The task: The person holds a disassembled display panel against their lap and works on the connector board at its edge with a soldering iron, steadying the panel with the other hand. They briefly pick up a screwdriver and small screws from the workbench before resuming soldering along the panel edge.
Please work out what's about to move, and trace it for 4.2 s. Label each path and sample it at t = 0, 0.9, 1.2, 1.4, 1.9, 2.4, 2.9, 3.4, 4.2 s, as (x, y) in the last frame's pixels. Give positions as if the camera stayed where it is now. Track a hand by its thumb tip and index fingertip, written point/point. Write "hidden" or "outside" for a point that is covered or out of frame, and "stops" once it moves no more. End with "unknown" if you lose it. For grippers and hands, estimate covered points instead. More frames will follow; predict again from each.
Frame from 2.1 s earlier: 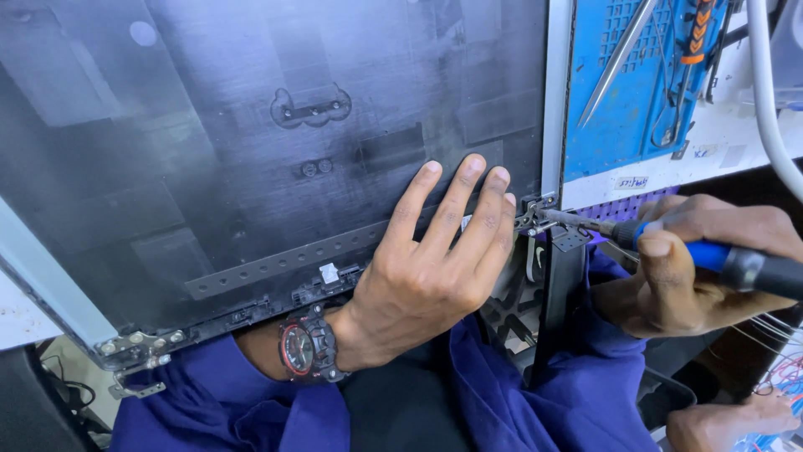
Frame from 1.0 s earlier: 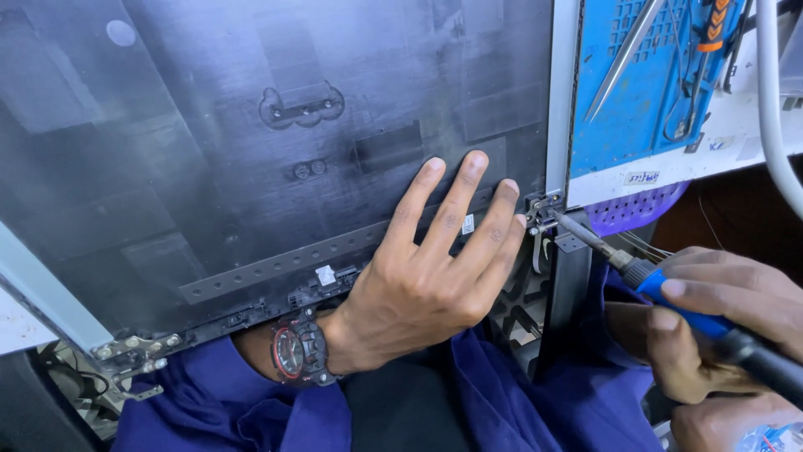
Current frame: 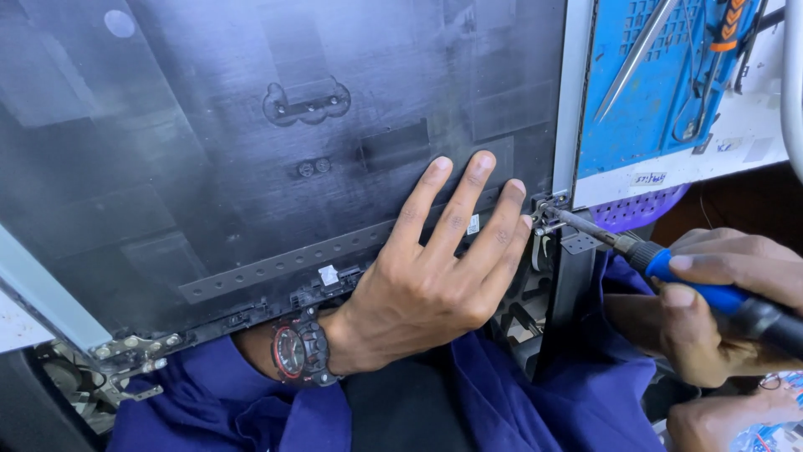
blue and black soldering iron: (710, 293) (742, 284) (721, 337) (700, 358) (674, 346) (664, 340) (740, 317) (703, 303) (702, 302)
left hand: (525, 228)/(515, 212) (526, 234)/(520, 224) (619, 364)/(618, 280) (600, 346)/(620, 305) (583, 328)/(612, 307) (603, 319)/(611, 301) (554, 263)/(544, 257) (532, 234)/(530, 216) (528, 238)/(531, 214)
right hand: (677, 283)/(679, 264) (688, 278)/(693, 259) (669, 324)/(686, 302) (626, 343)/(649, 311) (601, 319)/(619, 301) (597, 312)/(620, 299) (701, 299)/(713, 284) (672, 291)/(671, 272) (662, 289)/(665, 266)

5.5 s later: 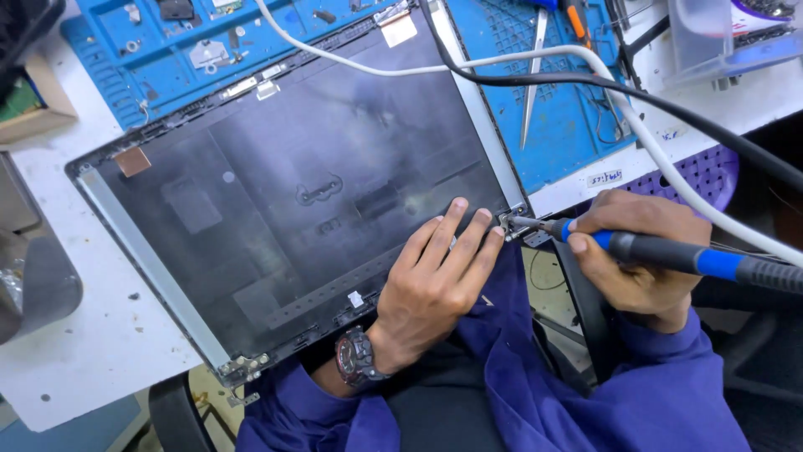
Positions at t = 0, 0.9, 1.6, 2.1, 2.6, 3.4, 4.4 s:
blue and black soldering iron: (627, 245) (665, 255) (621, 257) (619, 252) (623, 250) (636, 239) (643, 223)
left hand: (485, 245)/(499, 232) (489, 233)/(494, 226) (481, 235)/(486, 228) stops
right hand: (569, 233)/(578, 234) (621, 263)/(644, 235) (579, 249)/(588, 240) (578, 248)/(588, 238) (583, 246)/(592, 236) (590, 235)/(604, 224) (591, 227)/(608, 214)

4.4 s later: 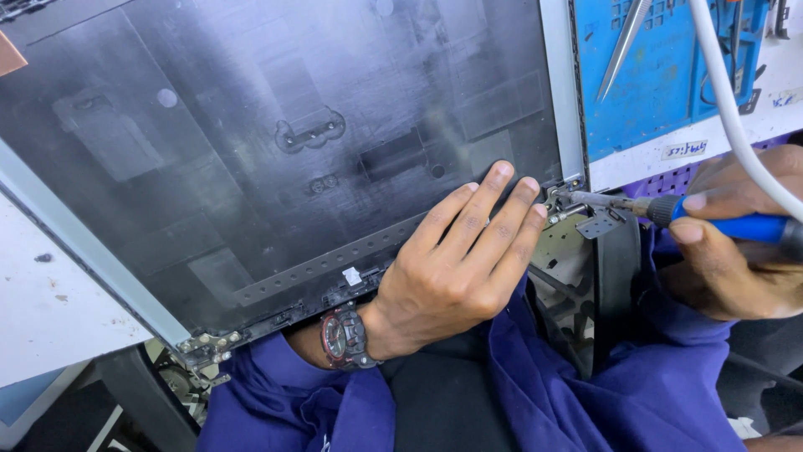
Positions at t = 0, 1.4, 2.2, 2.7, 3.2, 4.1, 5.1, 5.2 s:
blue and black soldering iron: (747, 226) (747, 215) (749, 208) (748, 208) (746, 207) (744, 210) (739, 257) (734, 271)
left hand: (530, 224)/(541, 210) (528, 221)/(539, 210) (532, 220)/(540, 208) (530, 220)/(542, 208) (529, 221)/(541, 208) (529, 221)/(541, 208) (543, 207)/(553, 193) (542, 200)/(552, 185)
right hand: (671, 219)/(696, 204) (672, 211)/(691, 196) (678, 203)/(694, 192) (678, 197)/(698, 190) (673, 204)/(690, 191) (671, 203)/(692, 193) (670, 247)/(682, 224) (668, 262)/(677, 236)

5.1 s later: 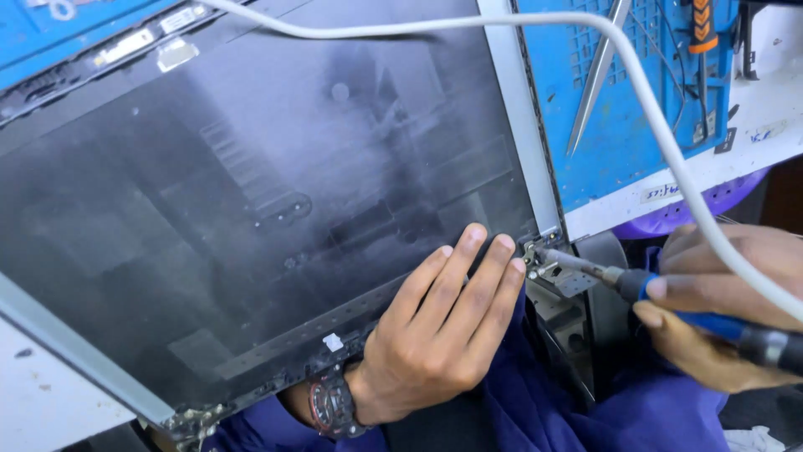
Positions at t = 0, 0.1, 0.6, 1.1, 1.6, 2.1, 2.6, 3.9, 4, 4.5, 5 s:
blue and black soldering iron: (713, 323) (708, 338) (675, 348) (639, 368) (625, 379) (595, 369) (590, 383) (607, 359) (610, 358) (660, 386) (706, 356)
left hand: (512, 283)/(521, 266) (509, 275)/(521, 257) (507, 261)/(519, 248) (503, 265)/(518, 247) (502, 264)/(517, 246) (503, 266)/(515, 247) (509, 264)/(513, 248) (504, 265)/(510, 250) (505, 264)/(510, 249) (499, 267)/(507, 249) (497, 274)/(510, 253)
right hand: (645, 308)/(655, 286) (644, 324)/(650, 299) (632, 340)/(654, 337) (606, 360)/(634, 362) (599, 367)/(626, 376) (577, 337)/(630, 391) (579, 367)/(613, 382) (585, 358)/(628, 384) (588, 358)/(628, 381) (646, 396)/(680, 391) (680, 363)/(693, 344)

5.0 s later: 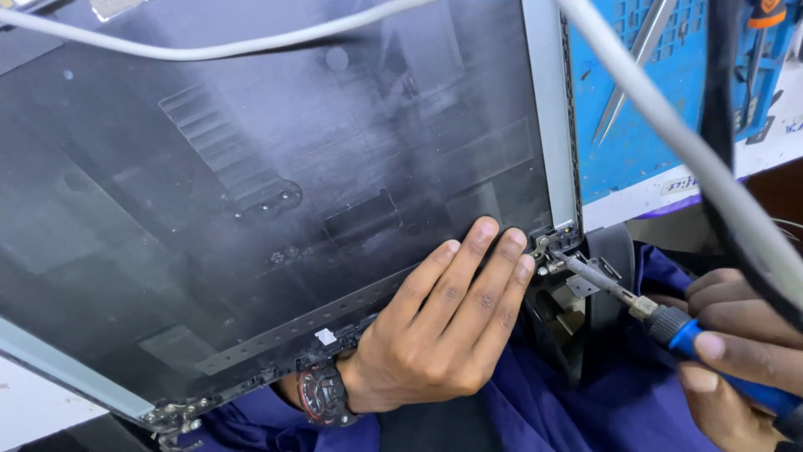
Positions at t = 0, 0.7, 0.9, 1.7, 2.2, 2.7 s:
blue and black soldering iron: (721, 367) (701, 376) (675, 396) (588, 384) stops
right hand: (694, 372)/(708, 354) (665, 378)/(669, 351) (633, 385)/(631, 362) (559, 374)/(573, 392) (534, 370)/(557, 400) (548, 370)/(580, 407)

